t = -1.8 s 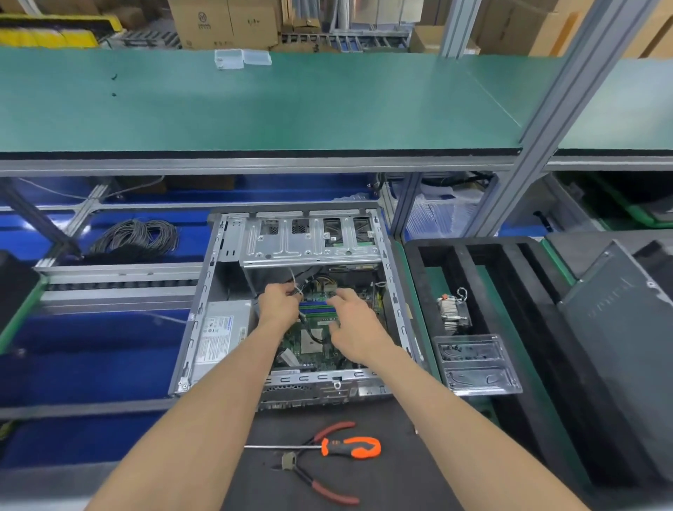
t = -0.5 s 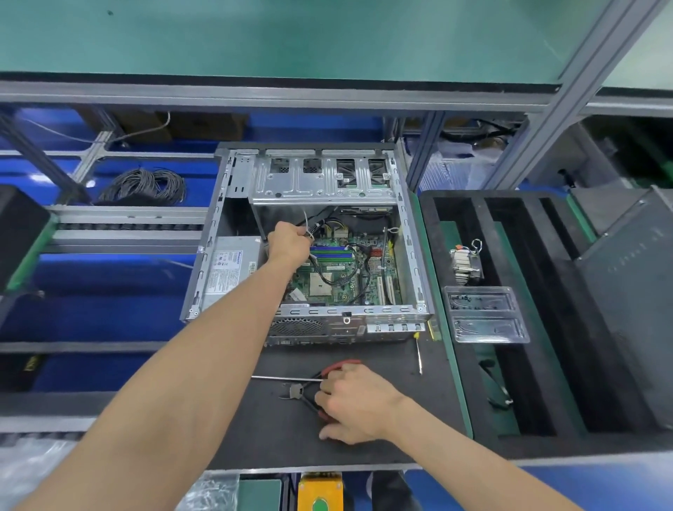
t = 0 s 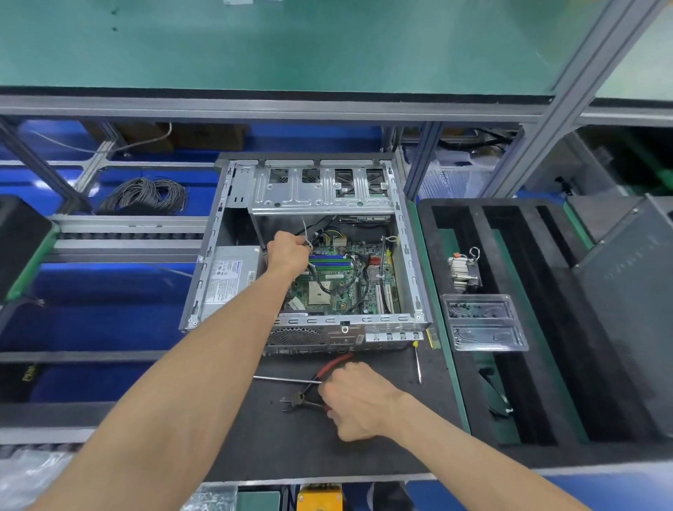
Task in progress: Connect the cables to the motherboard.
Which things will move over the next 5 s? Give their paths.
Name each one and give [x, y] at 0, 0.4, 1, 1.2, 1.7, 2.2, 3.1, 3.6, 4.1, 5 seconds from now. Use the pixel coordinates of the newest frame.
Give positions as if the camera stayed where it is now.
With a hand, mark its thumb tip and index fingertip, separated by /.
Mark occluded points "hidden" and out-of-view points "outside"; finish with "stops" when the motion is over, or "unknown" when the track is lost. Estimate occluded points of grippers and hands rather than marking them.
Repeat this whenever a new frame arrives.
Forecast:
red-handled cutting pliers: [316, 395] [309, 373] [307, 377] [306, 385] [325, 371] [346, 236] [312, 256] [330, 244] [333, 259] [326, 253]
orange-handled screwdriver: [310, 381] [305, 364] [322, 358] stops
left hand: [306, 247]/[299, 237] [306, 247]/[300, 237] [306, 247]/[300, 238] [306, 247]/[300, 239] [306, 247]/[301, 239] [305, 244]/[303, 237] [296, 242]/[307, 250] [304, 237]/[311, 239] [296, 242]/[303, 236] [294, 242]/[300, 234]
right hand: [338, 410]/[342, 400] [337, 371]/[326, 362] [342, 362]/[325, 357] [343, 364]/[324, 359] [342, 330]/[337, 335] [351, 231]/[373, 236] [292, 283]/[325, 239] [320, 255]/[326, 255] [333, 269]/[342, 244] [332, 263]/[332, 235]

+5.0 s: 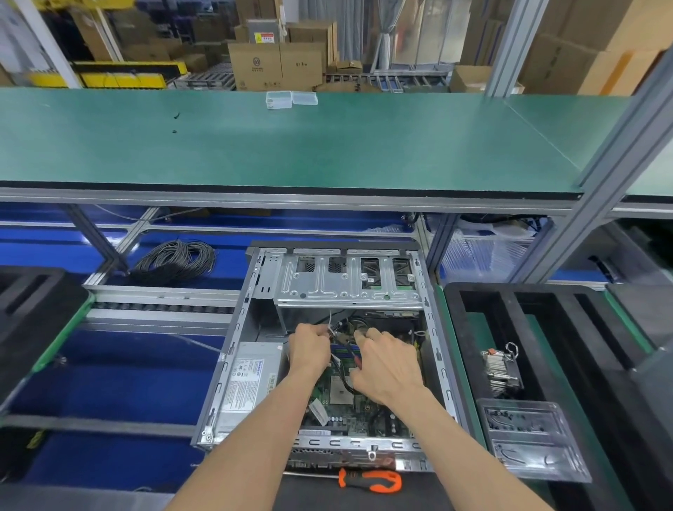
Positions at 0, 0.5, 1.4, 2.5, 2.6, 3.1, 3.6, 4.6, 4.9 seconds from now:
red-handled cutting pliers: [351, 349] [354, 348] [364, 336] hidden hidden [360, 363] [359, 405] outside outside
white cable tie: [330, 322] [330, 324] [337, 326] [489, 379] stops
yellow and black power cable bundle: [348, 332] [348, 332] [348, 332] [348, 332] [348, 332] [339, 336] [330, 340] stops
left hand: [319, 333]/[324, 324] [320, 331]/[326, 324] [340, 324]/[351, 339] [454, 302]/[457, 317] [430, 305]/[434, 320] [346, 321]/[347, 328] [323, 341]/[312, 357] [327, 351]/[314, 367] [328, 352]/[318, 363]
right hand: [357, 363]/[358, 329] [363, 360]/[367, 350] [370, 357]/[381, 328] [381, 367]/[387, 350] [380, 368]/[388, 348] [363, 383]/[367, 346] [368, 450]/[352, 398] outside/[324, 502] outside/[308, 471]

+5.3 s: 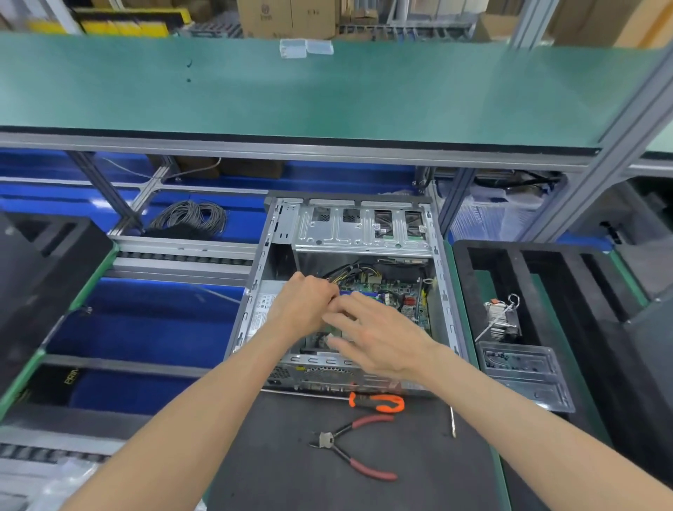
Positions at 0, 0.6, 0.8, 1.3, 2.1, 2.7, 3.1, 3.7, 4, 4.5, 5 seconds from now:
black SATA cable: [355, 327] [355, 327] [355, 327] [355, 327] [356, 318] [357, 327] [352, 337] [384, 271] [431, 242] [493, 247] [484, 235]
yellow and black power cable bundle: [341, 274] [333, 272] [343, 267] [353, 267] [368, 268] [363, 266] [351, 268] stops
left hand: [327, 299]/[326, 308] [309, 284]/[311, 277] [328, 284]/[330, 267] [355, 278]/[334, 273] [346, 277]/[353, 273] [347, 278]/[347, 273] [330, 285]/[333, 277] [392, 243]/[400, 257] [427, 211]/[445, 223] [502, 215]/[512, 222] [498, 190]/[506, 204]
right hand: [331, 335]/[332, 317] [360, 287]/[365, 286] [361, 290]/[363, 283] [378, 292]/[377, 287] [372, 287]/[375, 285] [375, 287]/[376, 285] [375, 296]/[360, 282] [400, 280]/[395, 252] [422, 257]/[452, 232] [528, 217]/[492, 229] [473, 259]/[470, 254]

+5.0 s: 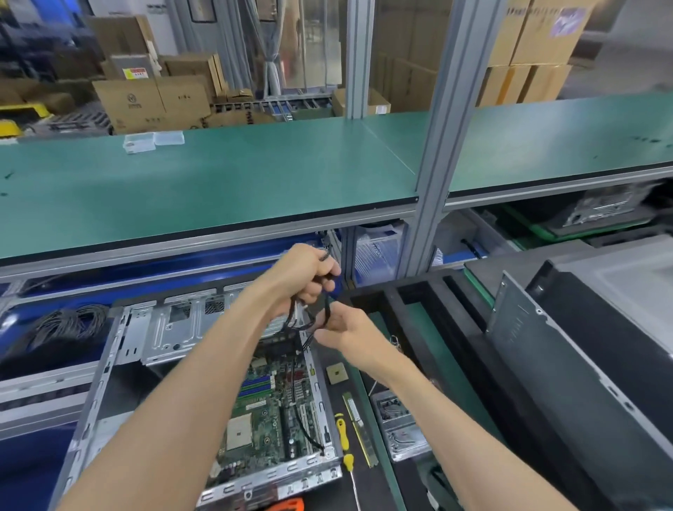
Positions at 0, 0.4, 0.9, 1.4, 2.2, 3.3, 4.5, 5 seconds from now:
black SATA cable: [316, 311] [301, 305] [340, 323] [362, 328] [380, 316] [369, 331] stops
yellow and black power cable bundle: [214, 369] [214, 369] [214, 369] [214, 369] [214, 369] [241, 358] stops
left hand: [325, 261]/[333, 273] [308, 253]/[314, 263] [340, 260]/[335, 278] [353, 276]/[358, 293] [373, 295]/[366, 304] [231, 358]/[238, 359] [241, 361]/[241, 360] [230, 367]/[239, 363]
right hand: [321, 332]/[318, 327] [313, 324]/[304, 322] [350, 319]/[347, 331] [361, 331]/[359, 332] [399, 313]/[391, 306] [255, 367]/[250, 357] [265, 363]/[259, 367] [268, 364]/[259, 368]

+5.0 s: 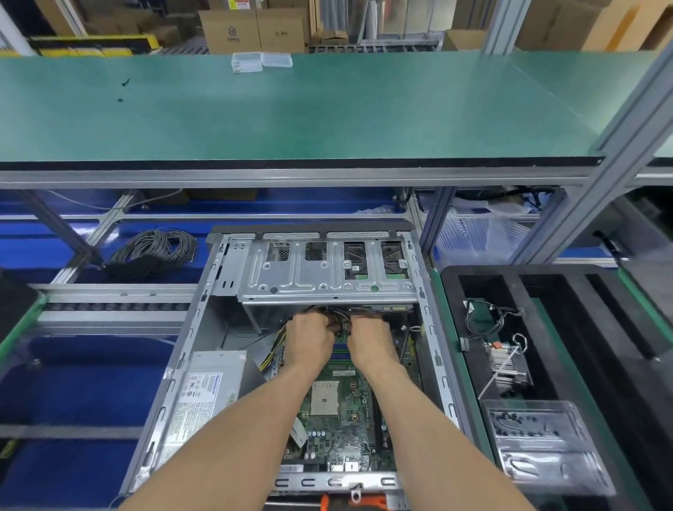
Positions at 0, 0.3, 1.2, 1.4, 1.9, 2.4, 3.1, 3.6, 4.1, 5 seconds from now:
yellow and black power cable bundle: [332, 317] [333, 318] [332, 318] [332, 320] [325, 316] [312, 316] [316, 320] [318, 320] [306, 317] [286, 325]
left hand: [322, 325]/[330, 322] [326, 323]/[331, 319] [341, 323]/[337, 326] [339, 326]/[335, 334] [305, 326]/[306, 324] [278, 337]/[307, 320] [287, 344]/[308, 319] [287, 346]/[311, 317] [289, 340]/[299, 315] [272, 342]/[281, 325]
right hand: [364, 332]/[353, 334] [360, 332]/[351, 335] [365, 330]/[350, 329] [363, 332]/[351, 330] [365, 336]/[352, 335] [368, 333]/[353, 335] [360, 334]/[351, 330] [364, 331]/[353, 332] [352, 321]/[351, 341] [283, 332]/[286, 327]

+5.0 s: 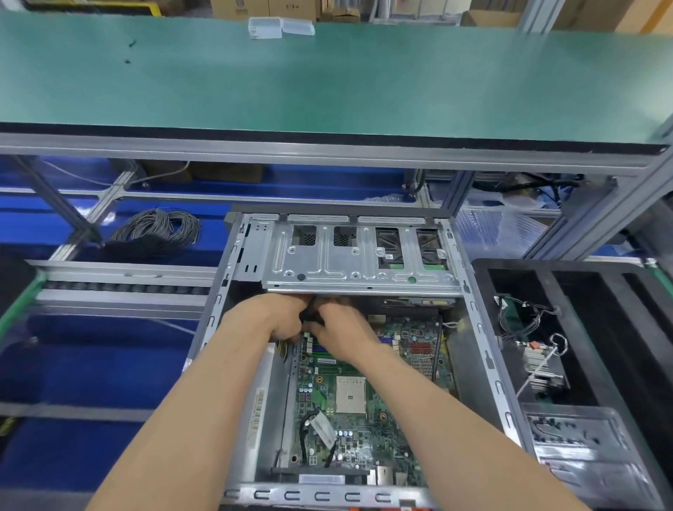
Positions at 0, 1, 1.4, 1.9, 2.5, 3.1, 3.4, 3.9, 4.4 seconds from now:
yellow and black power cable bundle: [309, 315] [315, 307] [288, 344] [289, 346] [290, 344] [312, 308] stops
left hand: [293, 333]/[301, 315] [296, 308]/[301, 319] [293, 313]/[298, 320] [298, 317]/[298, 319] [320, 310]/[312, 308] [421, 322]/[398, 329] [430, 319]/[418, 331] [410, 321]/[409, 331] [402, 316]/[396, 335]
right hand: [306, 323]/[308, 317] [324, 302]/[321, 303] [370, 342]/[366, 341] [410, 349]/[410, 353] [391, 355]/[394, 328] [371, 386]/[371, 331] [368, 388]/[371, 339] [371, 385]/[363, 343] [370, 390]/[371, 337]

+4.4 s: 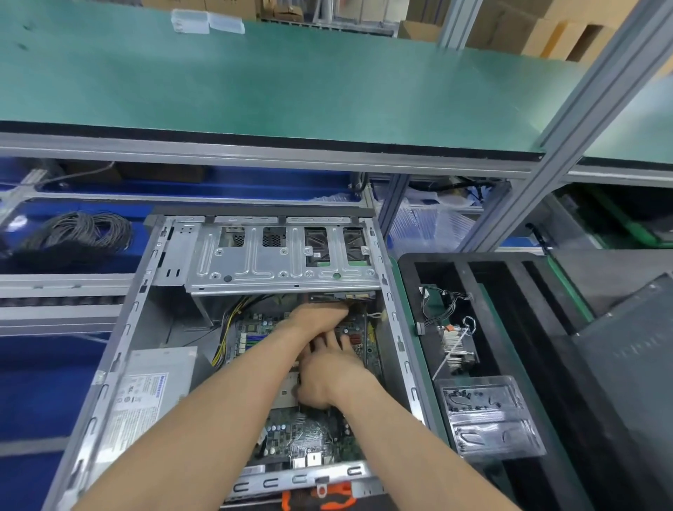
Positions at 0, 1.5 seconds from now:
left hand: [335, 310]/[330, 329] [310, 324]/[304, 317]
right hand: [303, 383]/[306, 333] [315, 347]/[311, 336]

